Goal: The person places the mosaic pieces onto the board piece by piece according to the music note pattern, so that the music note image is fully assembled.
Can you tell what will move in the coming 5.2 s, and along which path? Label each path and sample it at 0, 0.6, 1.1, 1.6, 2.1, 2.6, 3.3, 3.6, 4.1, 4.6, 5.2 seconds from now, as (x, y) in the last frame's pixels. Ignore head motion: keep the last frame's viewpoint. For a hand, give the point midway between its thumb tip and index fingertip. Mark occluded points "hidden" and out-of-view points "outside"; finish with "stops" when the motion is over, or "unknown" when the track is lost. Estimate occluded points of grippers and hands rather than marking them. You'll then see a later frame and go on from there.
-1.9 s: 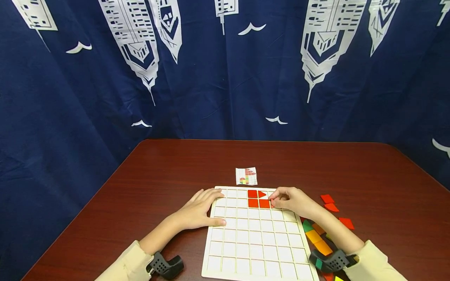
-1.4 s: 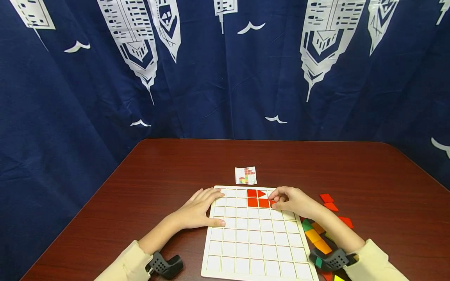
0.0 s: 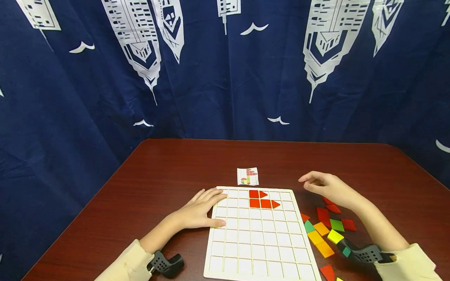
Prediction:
red square tile: (328, 201) (328, 201) (329, 200) (331, 200) (317, 195) (272, 186) (256, 210) stops
right hand: (306, 184) (331, 197) (332, 198) (334, 199) (317, 192) (274, 184) (258, 208) (259, 211) (259, 213) (259, 213) (267, 205)

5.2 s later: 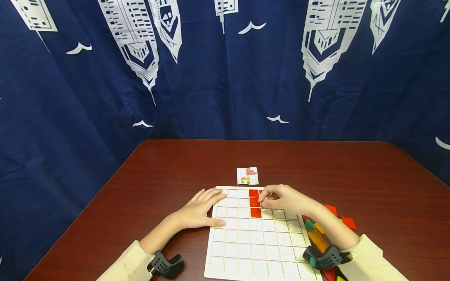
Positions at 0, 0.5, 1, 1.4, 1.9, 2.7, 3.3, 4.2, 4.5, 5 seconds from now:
red square tile: (321, 211) (321, 211) (321, 211) (319, 209) (318, 207) (310, 202) (277, 207) (271, 212) stops
right hand: (267, 205) (307, 203) (323, 209) (324, 211) (322, 209) (312, 200) (280, 206) (275, 210) stops

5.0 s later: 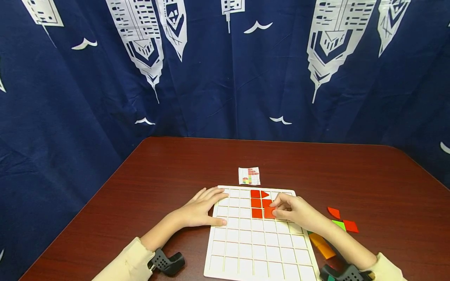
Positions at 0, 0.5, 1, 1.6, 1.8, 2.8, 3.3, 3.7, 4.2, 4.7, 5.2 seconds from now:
red square tile: (351, 226) (351, 226) (351, 226) (351, 226) (351, 226) (353, 227) (342, 205) (301, 198) (281, 213) stops
right hand: (277, 211) (276, 214) (279, 208) (334, 204) (351, 212) (353, 224) (342, 203) (301, 195) (283, 210) (283, 213) (283, 214)

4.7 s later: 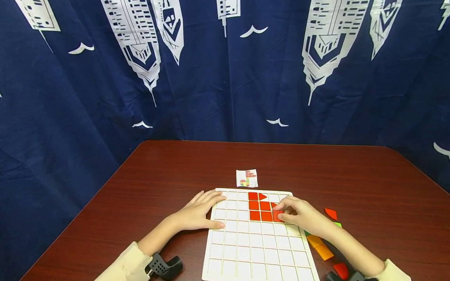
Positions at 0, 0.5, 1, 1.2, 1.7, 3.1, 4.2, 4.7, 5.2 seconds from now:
red triangle tile: (304, 220) (304, 220) (304, 220) (304, 220) (304, 214) (294, 205) (289, 217) stops
right hand: (280, 214) (281, 216) (303, 198) (308, 204) (306, 212) (294, 207) (292, 217) (292, 218) (306, 207)

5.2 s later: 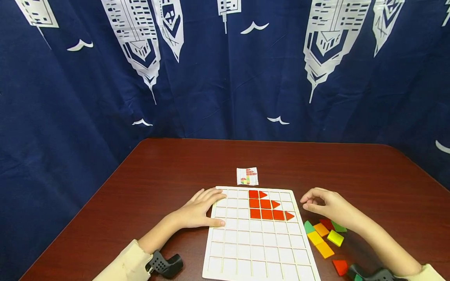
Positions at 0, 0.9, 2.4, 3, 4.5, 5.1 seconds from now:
orange square tile: (321, 229) (319, 226) (288, 212) (264, 219) (256, 225) (256, 224)
right hand: (307, 206) (323, 225) (290, 208) (267, 217) (260, 224) (269, 218)

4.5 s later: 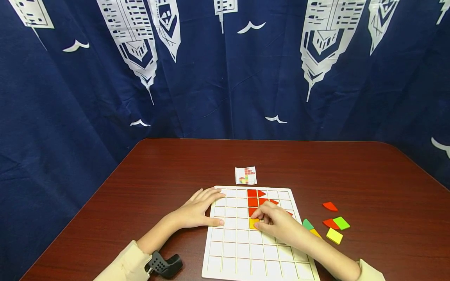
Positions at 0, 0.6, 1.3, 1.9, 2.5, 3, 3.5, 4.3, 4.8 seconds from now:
light green square tile: (342, 223) (342, 223) (342, 223) (342, 223) (340, 223) (346, 223) (334, 210) (256, 228) (255, 235)
right hand: (258, 223) (268, 217) (316, 212) (340, 221) (341, 225) (344, 223) (332, 207) (256, 226) (255, 233)

